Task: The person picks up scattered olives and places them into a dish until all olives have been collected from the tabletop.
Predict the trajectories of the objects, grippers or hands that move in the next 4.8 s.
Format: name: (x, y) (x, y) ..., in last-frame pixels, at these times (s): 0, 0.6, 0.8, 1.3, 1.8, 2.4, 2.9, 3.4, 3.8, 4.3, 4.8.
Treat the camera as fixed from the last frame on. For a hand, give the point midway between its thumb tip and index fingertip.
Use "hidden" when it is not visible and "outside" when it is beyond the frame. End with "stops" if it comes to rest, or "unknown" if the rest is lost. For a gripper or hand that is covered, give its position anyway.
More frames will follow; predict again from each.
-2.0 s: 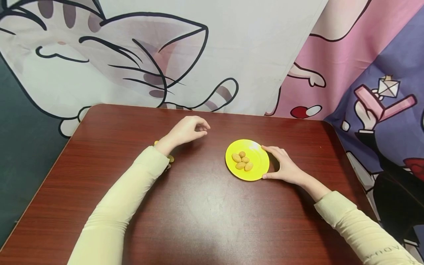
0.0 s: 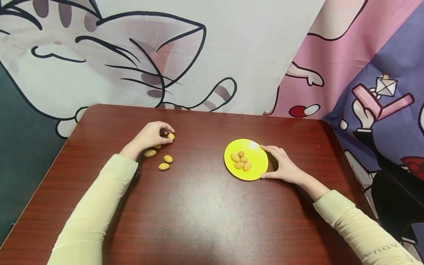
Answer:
yellow olive: (171, 137) (171, 137) (173, 137) (182, 136) (195, 135) (217, 137) (232, 140) (236, 144) (237, 148) stops
left hand: (171, 136) (172, 137) (173, 137) (182, 136) (196, 136) (219, 137) (233, 142) (237, 145) (237, 148) stops

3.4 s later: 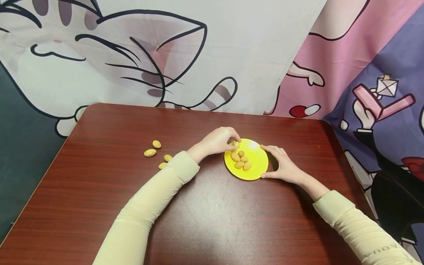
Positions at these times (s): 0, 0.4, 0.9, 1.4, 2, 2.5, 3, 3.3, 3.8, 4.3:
left hand: (238, 145) (238, 148) (238, 149) (238, 149) (228, 140) (212, 135) (193, 133) (183, 133) (169, 134) (160, 137)

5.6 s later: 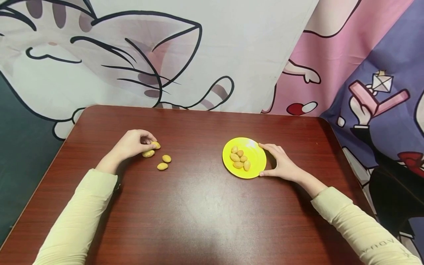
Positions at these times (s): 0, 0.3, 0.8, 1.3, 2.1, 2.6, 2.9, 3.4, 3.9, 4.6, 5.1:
yellow olive: (156, 145) (159, 142) (174, 138) (194, 132) (228, 137) (243, 147) (249, 152) (251, 156) stops
left hand: (153, 145) (158, 142) (173, 138) (193, 132) (228, 138) (245, 147) (250, 153) (253, 157) (252, 158) (250, 155) (236, 145)

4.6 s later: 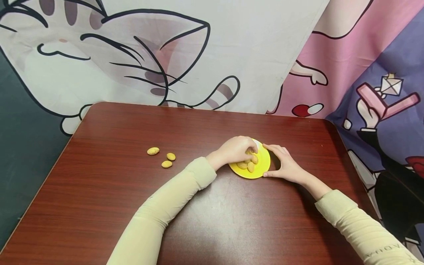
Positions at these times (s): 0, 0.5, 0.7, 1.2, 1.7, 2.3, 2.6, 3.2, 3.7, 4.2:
left hand: (255, 156) (241, 144) (233, 139) (210, 133) (190, 134) (170, 137) (163, 140) (156, 147) (152, 151) (152, 152)

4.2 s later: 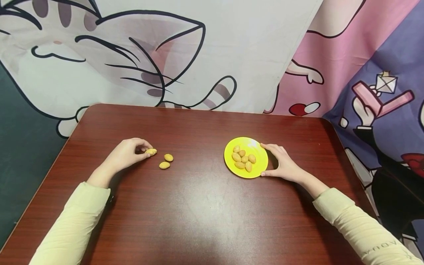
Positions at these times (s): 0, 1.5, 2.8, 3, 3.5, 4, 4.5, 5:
yellow olive: (151, 152) (170, 143) (215, 141) (222, 141) (238, 145) (247, 147) (250, 149) (249, 150)
left hand: (149, 153) (169, 145) (214, 142) (222, 143) (239, 145) (248, 148) stops

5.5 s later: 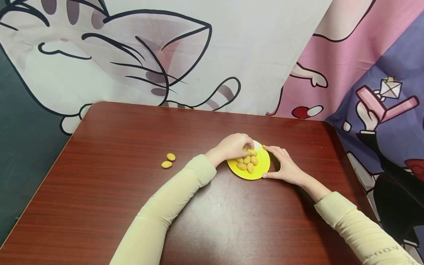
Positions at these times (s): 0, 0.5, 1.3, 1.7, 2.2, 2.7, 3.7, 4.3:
left hand: (252, 152) (248, 148) (229, 136) (212, 132) (193, 133) (181, 139) (170, 151) (171, 158)

